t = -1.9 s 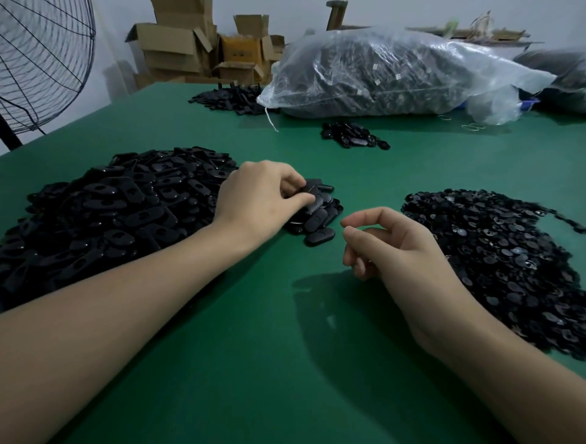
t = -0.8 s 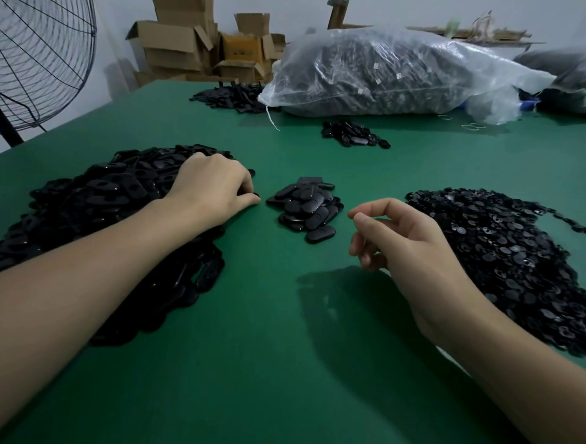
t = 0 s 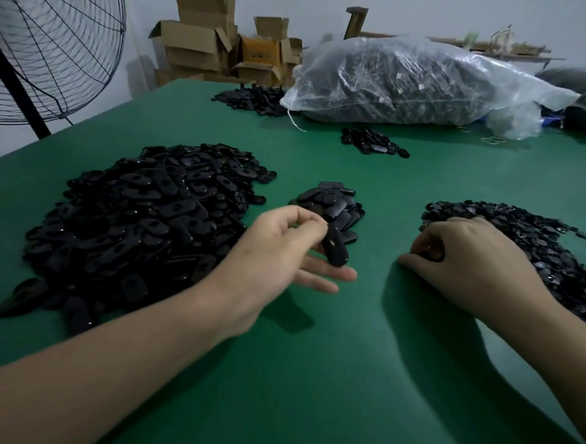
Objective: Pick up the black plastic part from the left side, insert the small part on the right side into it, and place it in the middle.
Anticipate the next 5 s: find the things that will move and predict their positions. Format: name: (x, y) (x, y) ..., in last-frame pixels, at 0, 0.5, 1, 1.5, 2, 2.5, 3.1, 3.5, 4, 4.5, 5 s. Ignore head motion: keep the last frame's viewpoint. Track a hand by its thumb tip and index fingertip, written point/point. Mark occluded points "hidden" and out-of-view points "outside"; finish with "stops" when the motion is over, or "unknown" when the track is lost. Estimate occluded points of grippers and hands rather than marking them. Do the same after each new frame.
black oval plastic part: (334, 245) (336, 254) (337, 263) (332, 261) (332, 249) (332, 250) (333, 252) (335, 248) (334, 257) (341, 242) (341, 248)
left hand: (323, 226)/(329, 240) (336, 276)/(341, 240) (341, 286)/(346, 242) (340, 279)/(336, 236) (330, 271)/(339, 232) (329, 266)/(340, 241) (335, 267)/(341, 244) (333, 263)/(340, 243) (332, 254)/(341, 229) (338, 256)/(343, 237) (333, 258)/(346, 242)
right hand: (395, 255)/(413, 255) (409, 256)/(413, 256) (410, 255)/(413, 257) (349, 264)/(352, 264) (360, 269)/(352, 256) (352, 267)/(350, 259) (344, 260)/(347, 255) (341, 263)/(344, 265) (347, 260)/(331, 252) (336, 264)/(346, 255) (346, 270)/(351, 259)

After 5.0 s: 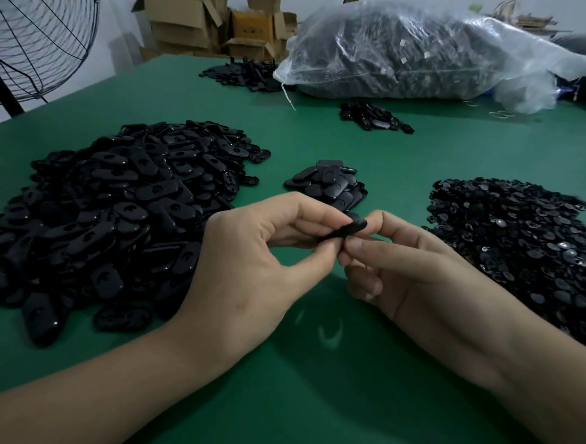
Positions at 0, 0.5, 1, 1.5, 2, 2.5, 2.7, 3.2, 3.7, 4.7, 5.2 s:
black oval plastic part: (344, 230) (348, 238) (347, 236) (334, 236) (328, 162) (335, 176) (335, 176) (335, 176) hidden hidden hidden
black oval plastic part: hidden hidden hidden hidden hidden hidden hidden hidden (316, 167) (316, 244) (326, 242)
right hand: (350, 255)/(356, 243) (358, 259)/(360, 245) (354, 258)/(371, 247) (355, 227)/(355, 243) (363, 224)/(364, 220) (365, 225)/(368, 222) (362, 231)/(365, 228) (411, 227)/(422, 223) (421, 227)/(413, 220) (376, 257)/(370, 216) (374, 256)/(372, 219)

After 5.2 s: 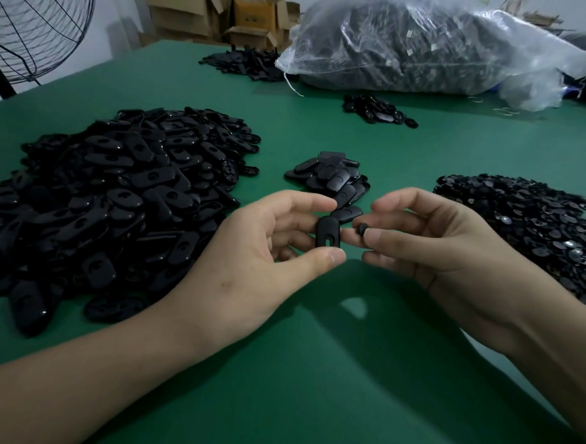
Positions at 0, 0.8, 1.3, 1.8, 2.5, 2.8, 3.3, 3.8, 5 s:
black oval plastic part: (328, 234) (326, 227) (341, 227) (340, 226) (343, 236) (341, 235) (345, 242) (343, 229) (344, 222)
small round black insert: (363, 229) (360, 230) (354, 235) (348, 238) (348, 243) (344, 244) hidden hidden hidden
left hand: (338, 257)/(337, 206) (313, 230)/(321, 222) (325, 238)/(336, 225) (335, 247)/(339, 229) (335, 259)/(340, 237) (332, 260)/(337, 240) (336, 245)/(341, 241) (329, 239)/(335, 235) (341, 240)/(340, 226)
right hand: (379, 250)/(378, 212) (376, 250)/(378, 212) (364, 259)/(371, 224) (347, 246)/(366, 232) (352, 253)/(361, 244) (353, 253)/(360, 243) (346, 253)/(349, 246) (344, 247)/(347, 221) (350, 249)/(343, 230)

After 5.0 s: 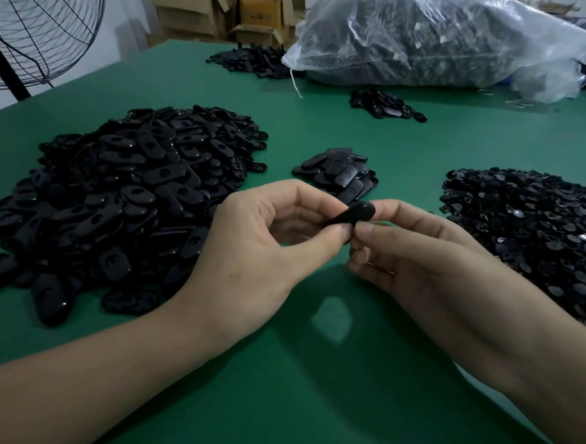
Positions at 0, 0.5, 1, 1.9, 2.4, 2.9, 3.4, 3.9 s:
left hand: (350, 233)/(349, 219) (343, 221)/(345, 213) (350, 217)/(352, 214) (335, 219)/(344, 202) (338, 216)/(341, 200) (339, 213)/(343, 201) (338, 208)/(341, 206) (340, 219)/(346, 211)
right hand: (360, 241)/(352, 222) (378, 246)/(363, 213) (378, 257)/(366, 221) (355, 241)/(369, 225) (364, 234)/(363, 213) (365, 236)/(367, 214) (370, 245)/(368, 217) (364, 247)/(378, 231)

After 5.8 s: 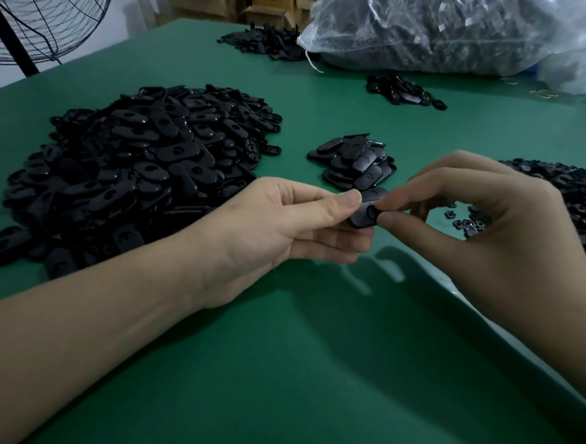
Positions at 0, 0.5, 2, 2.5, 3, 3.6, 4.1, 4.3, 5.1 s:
black oval plastic part: hidden (360, 223) (384, 194) (381, 203) (381, 207) (371, 204) (364, 141) (371, 140) hidden

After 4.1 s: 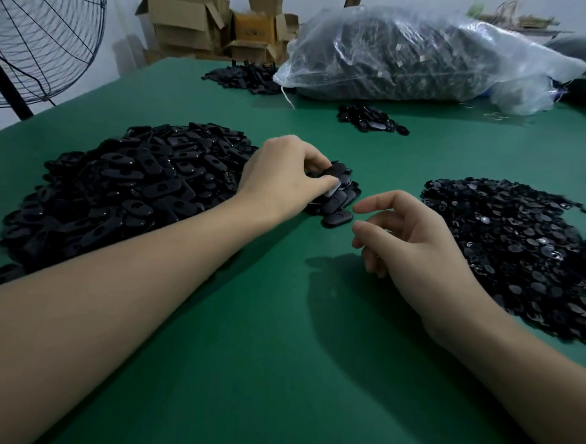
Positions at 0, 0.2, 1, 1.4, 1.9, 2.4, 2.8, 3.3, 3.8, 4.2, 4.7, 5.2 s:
black oval plastic part: hidden hidden hidden hidden hidden (329, 211) (332, 232) (335, 233) (313, 236) (319, 240) (316, 246) (309, 240)
small round black insert: hidden hidden hidden hidden hidden hidden hidden (380, 203) (344, 229) (334, 228) (327, 238) (332, 232)
left hand: (341, 175)/(333, 164) (346, 168)/(335, 157) (252, 174)/(253, 166) (243, 185)/(251, 179) (256, 170)/(260, 176) (328, 219)/(335, 206) (327, 247)/(327, 228) (331, 235)/(344, 217) (308, 236)/(323, 204) (327, 249)/(332, 241) (319, 237)/(322, 240) (303, 229)/(322, 215)
right hand: (356, 223)/(356, 212) (362, 218)/(363, 208) (387, 200)/(386, 191) (390, 201)/(389, 192) (387, 205)/(386, 197) (407, 205)/(398, 206) (400, 229)/(403, 227) (385, 201)/(374, 211) (353, 228)/(343, 235) (345, 224)/(333, 234) (327, 233)/(325, 247) (340, 228)/(330, 246)

